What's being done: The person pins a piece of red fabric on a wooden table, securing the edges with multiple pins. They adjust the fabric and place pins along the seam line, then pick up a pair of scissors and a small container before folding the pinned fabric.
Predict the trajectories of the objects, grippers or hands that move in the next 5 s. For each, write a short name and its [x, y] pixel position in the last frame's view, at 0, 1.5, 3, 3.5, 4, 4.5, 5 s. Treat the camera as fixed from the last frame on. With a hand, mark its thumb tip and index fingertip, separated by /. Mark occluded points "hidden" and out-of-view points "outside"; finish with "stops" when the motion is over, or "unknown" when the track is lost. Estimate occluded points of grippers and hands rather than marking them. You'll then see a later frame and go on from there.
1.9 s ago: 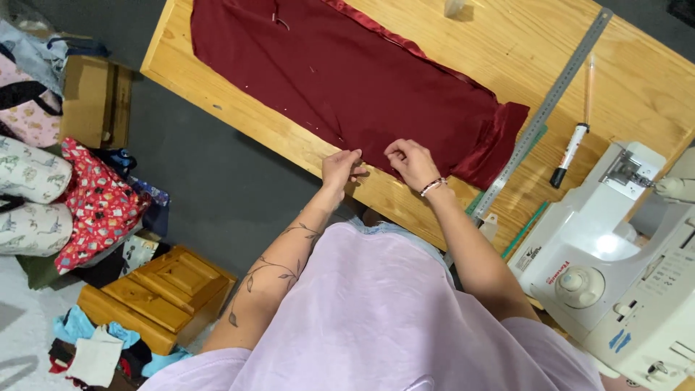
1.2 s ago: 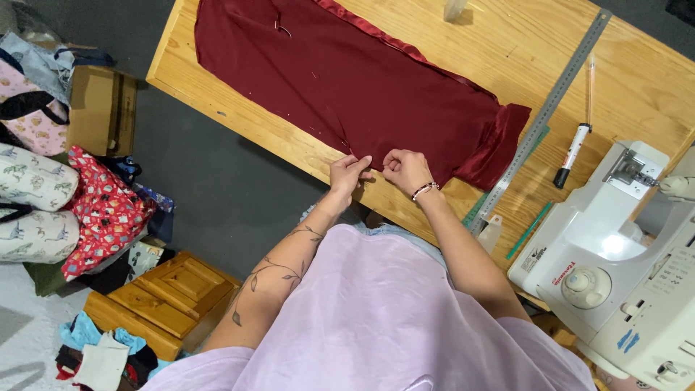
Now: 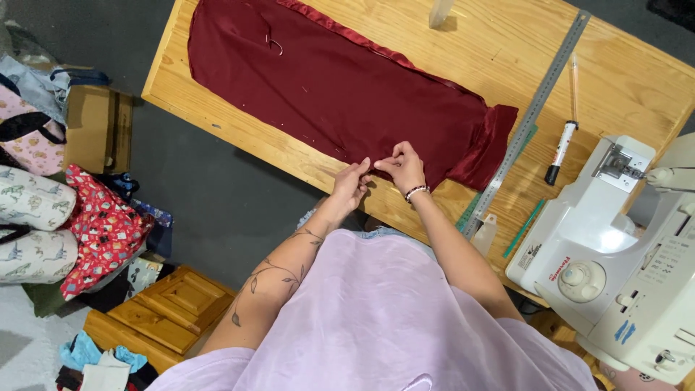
left hand: [369, 160]/[364, 169] [368, 141]/[367, 140] [366, 159]/[366, 168] [367, 161]/[364, 165] [366, 162]/[372, 168] [385, 178]/[385, 182] [338, 151]/[330, 156]
right hand: [375, 165]/[391, 156] [360, 178]/[356, 172] [379, 171]/[378, 169] [375, 171]/[381, 165] [425, 152]/[431, 152] [399, 187]/[400, 178] [402, 189]/[403, 183]

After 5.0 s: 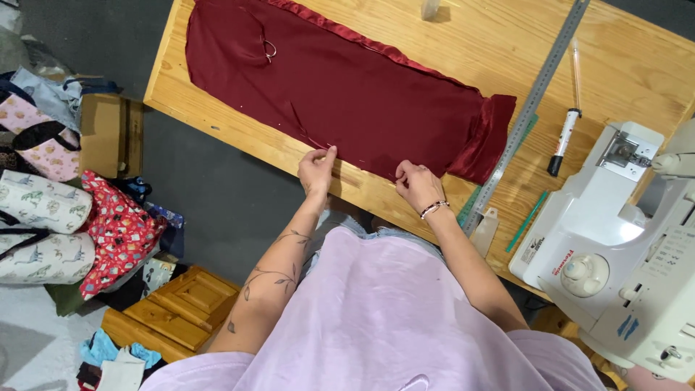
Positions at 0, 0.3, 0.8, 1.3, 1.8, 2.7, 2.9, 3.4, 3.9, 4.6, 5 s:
left hand: [333, 148]/[326, 154] [339, 148]/[338, 155] [362, 147]/[352, 155] [390, 163]/[379, 173] [386, 170]/[381, 175] [390, 169]/[383, 172] [392, 171]/[386, 176] [403, 163]/[398, 174] [414, 183]/[403, 179] [422, 186]/[412, 185] [426, 192]/[416, 189]
right hand: [398, 184]/[399, 178] [405, 185]/[403, 179] [419, 187]/[415, 180] [416, 176]/[414, 170] [408, 185]/[407, 179] [402, 182]/[403, 178] [403, 182]/[404, 177] [434, 173]/[440, 169] [424, 195]/[425, 187] [434, 201]/[435, 189] [436, 199]/[432, 193]

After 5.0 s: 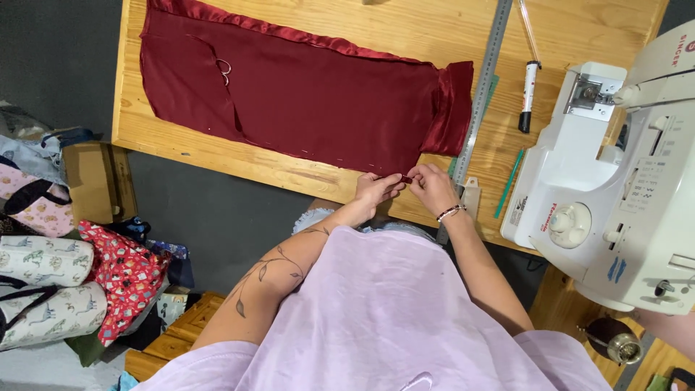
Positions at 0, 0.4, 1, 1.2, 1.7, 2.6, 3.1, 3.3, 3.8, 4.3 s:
left hand: [404, 176]/[396, 175] [404, 180]/[399, 178] [401, 174]/[395, 177] [402, 175]/[398, 178] [397, 160]/[391, 166] [341, 176]/[347, 174] [329, 197]/[335, 197] [334, 197]/[340, 197] [352, 173]/[354, 172] [343, 159]/[345, 162]
right hand: [414, 182]/[410, 176] [410, 181]/[406, 175] [409, 173]/[405, 168] [407, 173]/[411, 164] [413, 166]/[415, 162] [431, 47]/[435, 44] outside outside [399, 123]/[398, 122] [367, 156]/[367, 153]

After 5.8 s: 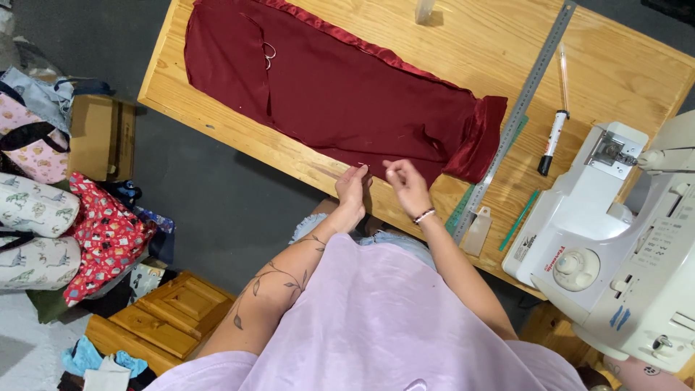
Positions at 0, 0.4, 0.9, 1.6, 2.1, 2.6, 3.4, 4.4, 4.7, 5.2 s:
dark red satin fabric: [340, 97] [341, 95] [341, 95] [339, 94] [340, 93] [340, 94] [340, 93] [334, 87] [330, 90] [323, 92]
left hand: [367, 167]/[361, 165] [402, 175]/[397, 178] [407, 181]/[395, 184] [409, 181]/[398, 187] [410, 184]/[397, 187] [405, 180]/[394, 183] [408, 180]/[403, 186] [339, 176]/[343, 175] [347, 172]/[351, 171] [407, 141]/[420, 126]
right hand: [390, 172]/[387, 170] [436, 170]/[435, 167] [424, 179]/[422, 176] [419, 190]/[418, 185] [413, 185]/[412, 182] [409, 183]/[410, 180] [426, 163]/[421, 168] [422, 198]/[429, 195] [425, 201]/[433, 201] [403, 213]/[407, 212]

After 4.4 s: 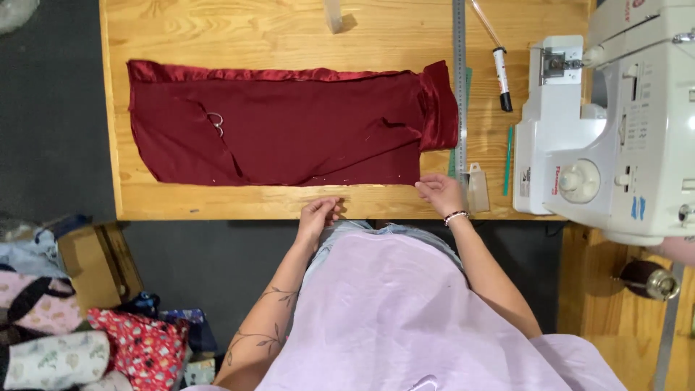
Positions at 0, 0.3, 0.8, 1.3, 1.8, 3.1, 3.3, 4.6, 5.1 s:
dark red satin fabric: [291, 126] [289, 130] [284, 136] [281, 140] [284, 138] [284, 131] [282, 129] [295, 131] [284, 132]
left hand: [333, 201]/[337, 198] [339, 195]/[342, 192] [378, 143]/[384, 124] [409, 168]/[407, 158] [342, 174]/[347, 166] [269, 178]/[271, 173] [256, 176]/[255, 170] [193, 194]/[183, 204] [255, 165]/[251, 153]
right hand: [416, 184]/[421, 179] [420, 187]/[427, 182] [406, 206]/[409, 204] [404, 238]/[406, 235] [397, 219]/[399, 217] [403, 182]/[415, 179] [403, 180]/[416, 180] [412, 179]/[416, 187] [416, 179]/[422, 182]

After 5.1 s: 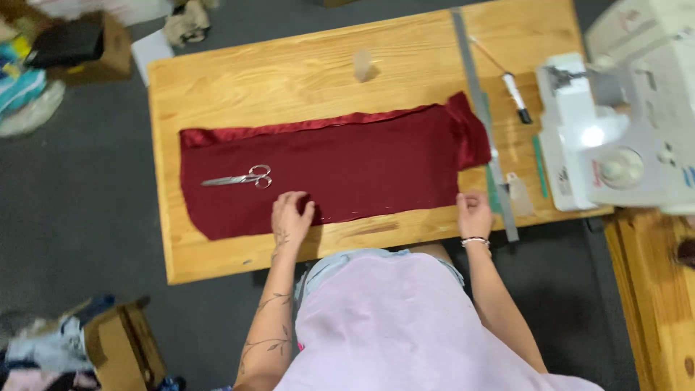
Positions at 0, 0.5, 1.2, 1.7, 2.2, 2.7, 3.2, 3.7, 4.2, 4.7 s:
dark red satin fabric: [331, 171] [337, 172] [344, 163] [347, 158] [347, 160] [333, 160] [332, 160] [329, 163] stops
left hand: [310, 204]/[304, 194] [396, 225]/[400, 214] [426, 202]/[430, 189] [445, 141]/[463, 133] [447, 155]/[458, 145] [424, 209]/[427, 189] [436, 199]/[434, 183] [419, 183]/[413, 181] [403, 182]/[400, 183] [398, 142]/[398, 142]
right hand: [460, 195]/[465, 197] [457, 165]/[494, 154] [501, 136]/[516, 120] [473, 177]/[478, 173] [445, 194]/[453, 195] [439, 194]/[448, 190] [438, 183]/[449, 177] [436, 174]/[440, 170] [449, 173]/[445, 165] [458, 173]/[457, 167]

